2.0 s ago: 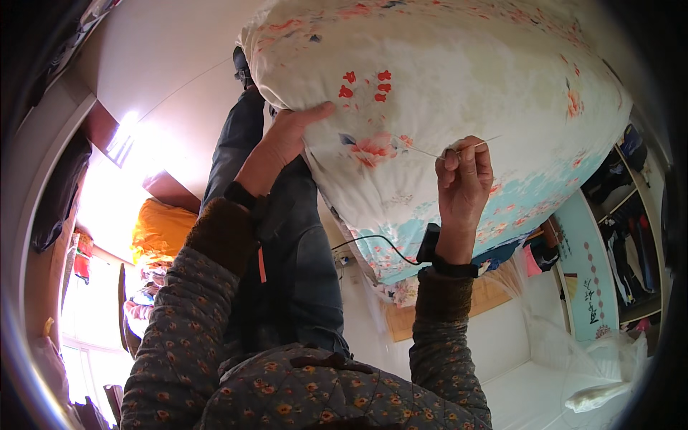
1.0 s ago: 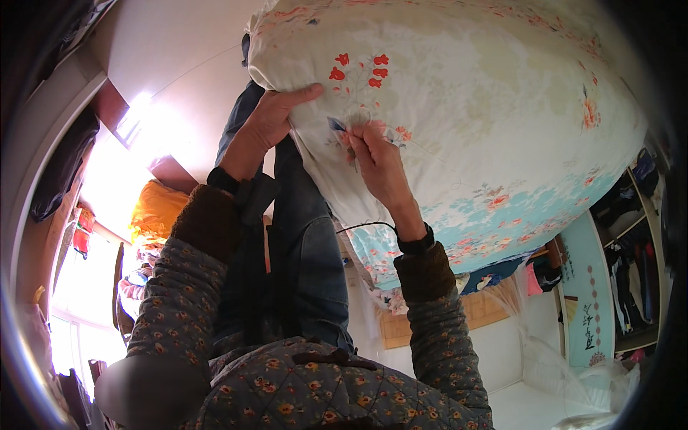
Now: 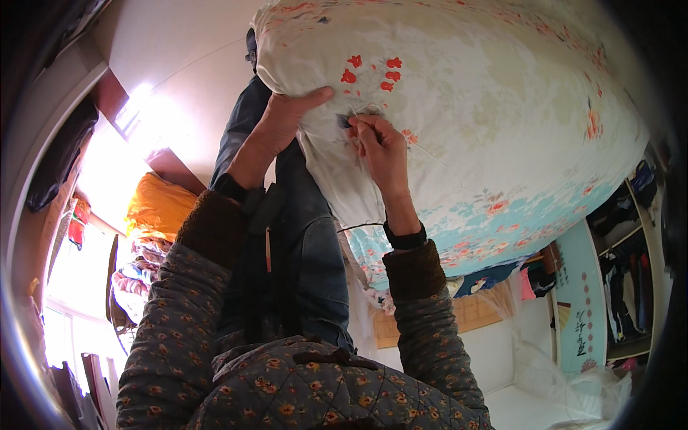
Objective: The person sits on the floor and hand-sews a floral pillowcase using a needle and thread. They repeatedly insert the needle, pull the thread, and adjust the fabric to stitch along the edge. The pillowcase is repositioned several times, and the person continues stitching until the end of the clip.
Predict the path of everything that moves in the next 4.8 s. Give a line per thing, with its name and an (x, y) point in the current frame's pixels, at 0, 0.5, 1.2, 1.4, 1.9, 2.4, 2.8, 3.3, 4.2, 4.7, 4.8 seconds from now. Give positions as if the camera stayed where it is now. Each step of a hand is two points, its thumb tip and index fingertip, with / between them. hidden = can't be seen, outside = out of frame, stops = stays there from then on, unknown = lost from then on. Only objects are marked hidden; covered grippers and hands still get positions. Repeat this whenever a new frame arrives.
floral fabric cover: (449, 118) (448, 116) (450, 118) (451, 117) (449, 114) (447, 109) (443, 103) (443, 100) (442, 103) (444, 107) (446, 108)
sewing needle with white thread: (348, 120) (348, 118) (350, 117) (348, 117) (350, 107) (358, 108) (354, 105) (353, 90) (359, 106) (363, 100) (363, 99)
left hand: (329, 91)/(326, 70) (330, 95)/(327, 72) (330, 96)/(328, 76) (330, 94)/(328, 75) (329, 97)/(328, 76) (336, 76)/(336, 62) (339, 78)/(335, 62) (340, 81)/(335, 64) (339, 78)/(334, 60) (342, 82)/(332, 65) (342, 82)/(334, 65)
right hand: (361, 125)/(354, 122) (360, 123)/(353, 122) (362, 123)/(353, 119) (360, 125)/(350, 123) (352, 110)/(350, 116) (360, 114)/(354, 116) (355, 107)/(360, 117) (352, 92)/(365, 110) (361, 104)/(363, 108) (364, 102)/(366, 97) (364, 98)/(371, 91)

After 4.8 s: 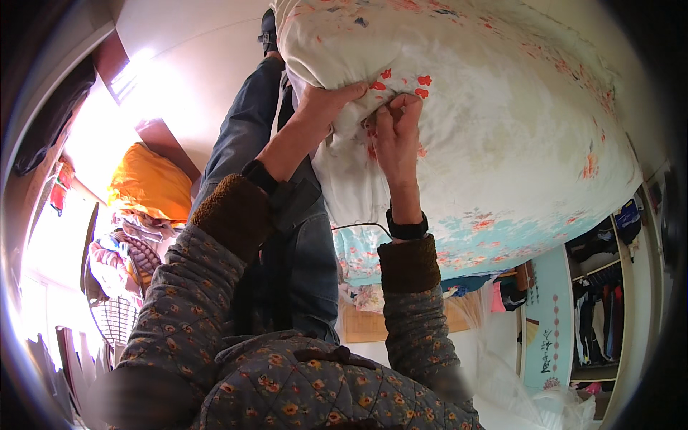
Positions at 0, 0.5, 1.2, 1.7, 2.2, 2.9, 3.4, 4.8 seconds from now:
floral fabric cover: (460, 131) (463, 120) (453, 118) (458, 118) (460, 112) (463, 110) (464, 113) (462, 104)
sewing needle with white thread: (382, 107) (380, 74) (372, 6) (374, 61) (375, 105) (369, 92) (372, 86) (378, 74)
left hand: (364, 87)/(357, 66) (368, 91)/(365, 69) (339, 56)/(352, 51) (351, 65)/(354, 51) (352, 62)/(351, 46) (353, 65)/(343, 41) (354, 66)/(348, 44) (366, 54)/(364, 54)
right hand: (383, 107)/(391, 101) (438, 122)/(437, 112) outside unknown

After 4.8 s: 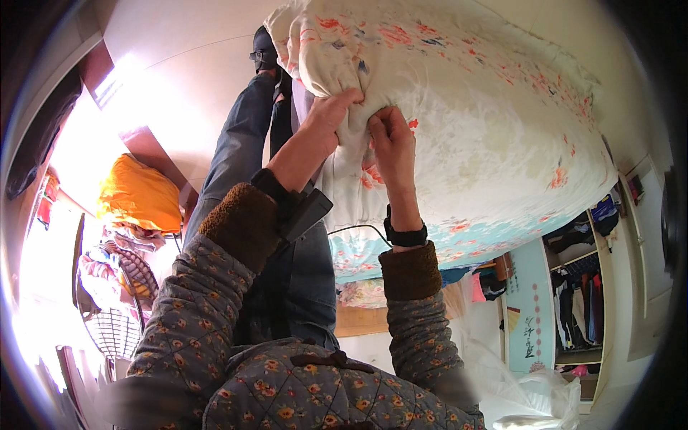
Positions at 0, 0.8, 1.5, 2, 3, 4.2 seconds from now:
floral fabric cover: (443, 142) (443, 146) (437, 129) (452, 137) (440, 98) (434, 95)
sewing needle with white thread: (373, 116) (372, 90) (399, 11) (385, 45) (367, 94) (371, 82)
left hand: (363, 96)/(360, 92) (366, 104)/(369, 89) (331, 75)/(339, 66) (359, 54)/(365, 55) (354, 61)/(352, 49) (358, 58)/(358, 54)
right hand: (374, 120)/(375, 125) (383, 86)/(388, 82) outside/(407, 5) (568, 43)/(562, 40) (372, 106)/(368, 107) (376, 85)/(376, 88)

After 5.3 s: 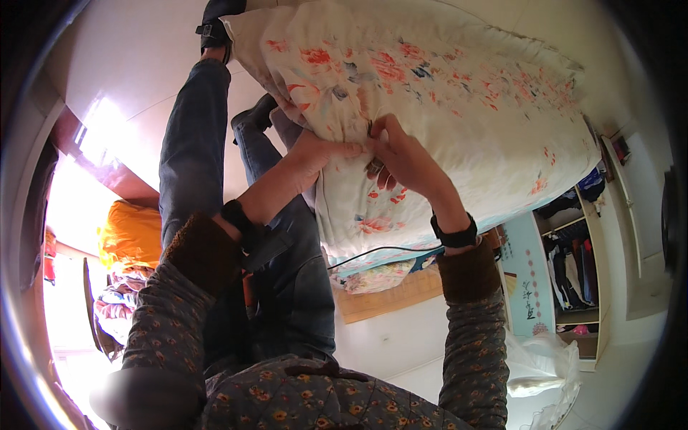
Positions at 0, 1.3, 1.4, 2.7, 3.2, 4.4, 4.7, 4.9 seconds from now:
floral fabric cover: (430, 140) (426, 147) (426, 147) (364, 179) stops
sewing needle with white thread: (370, 129) (375, 73) (377, 70) (447, 318) (260, 223) (240, 335) (246, 337) (235, 333)
left hand: (359, 150)/(360, 122) (343, 109)/(346, 106) (344, 110)/(346, 106) (334, 136)/(347, 115) unknown
right hand: (371, 144)/(371, 139) (383, 51)/(371, 57) (387, 44)/(376, 53) (469, 323)/(464, 321) (269, 251)/(245, 245) (250, 326)/(246, 332) (253, 329)/(250, 333) (243, 325)/(238, 329)

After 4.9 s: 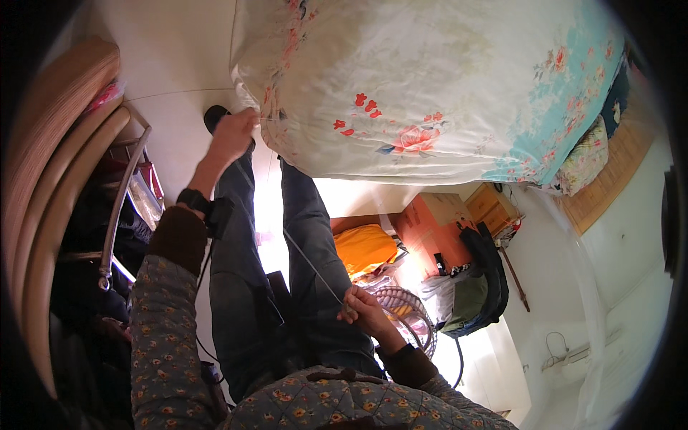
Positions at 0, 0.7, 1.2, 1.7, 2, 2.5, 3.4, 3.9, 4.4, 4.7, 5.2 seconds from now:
floral fabric cover: (430, 91) (430, 91) (430, 91) (430, 91) (430, 91) (430, 91) (369, 28) (392, 26) (393, 19) stops
sewing needle with white thread: (344, 305) (338, 308) (496, 237) (537, 251) (565, 256) (414, 112) (394, 103) (363, 162) (333, 145) (315, 95) (300, 114)
left hand: (249, 121)/(250, 120) (188, 137)/(193, 115) (151, 174)/(157, 176) unknown
right hand: (351, 296)/(349, 301) (341, 306)/(341, 309) (511, 244)/(511, 241) (551, 257)/(546, 261) (573, 253)/(569, 253) (410, 128)/(415, 131) (395, 102)/(399, 108) (371, 177)/(370, 176) (340, 152)/(340, 152) (316, 96)/(321, 100) (306, 116)/(315, 119)

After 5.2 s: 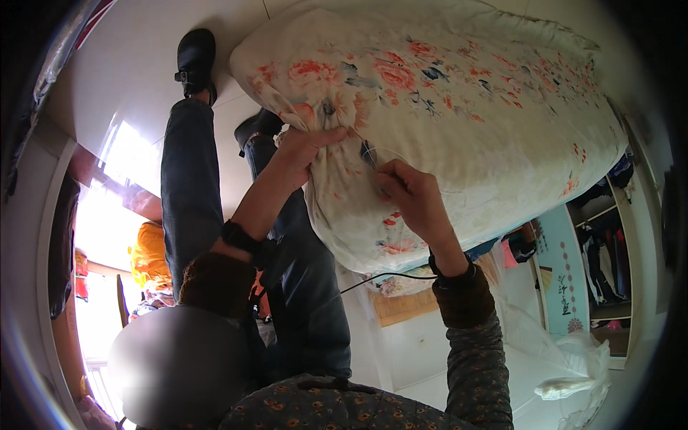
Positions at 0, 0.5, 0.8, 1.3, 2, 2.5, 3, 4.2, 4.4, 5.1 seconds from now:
floral fabric cover: (435, 140) (438, 138) (438, 138) (440, 137) (448, 136) (447, 134) (450, 133) (452, 131) (444, 135) (446, 130)
sewing needle with white thread: (375, 167) (365, 169) (366, 170) (361, 158) (373, 151) (367, 146) (369, 130) (376, 56) (386, 20) (359, 131)
left hand: (345, 130)/(345, 116) (347, 131)/(342, 109) (346, 131)/(337, 108) (354, 142)/(341, 119) (347, 124)/(351, 112) (350, 130)/(357, 129) (349, 126)/(355, 118) (348, 126)/(346, 106) (335, 100)/(342, 92) (333, 89)/(334, 79)
right hand: (382, 177)/(382, 184) (375, 177)/(368, 176) (376, 178)/(367, 177) (367, 165)/(363, 167) (375, 158)/(370, 160) (370, 154)/(369, 158) (416, 168)/(418, 152) (376, 65)/(377, 69) (397, 11)/(384, 24) (367, 136)/(360, 139)

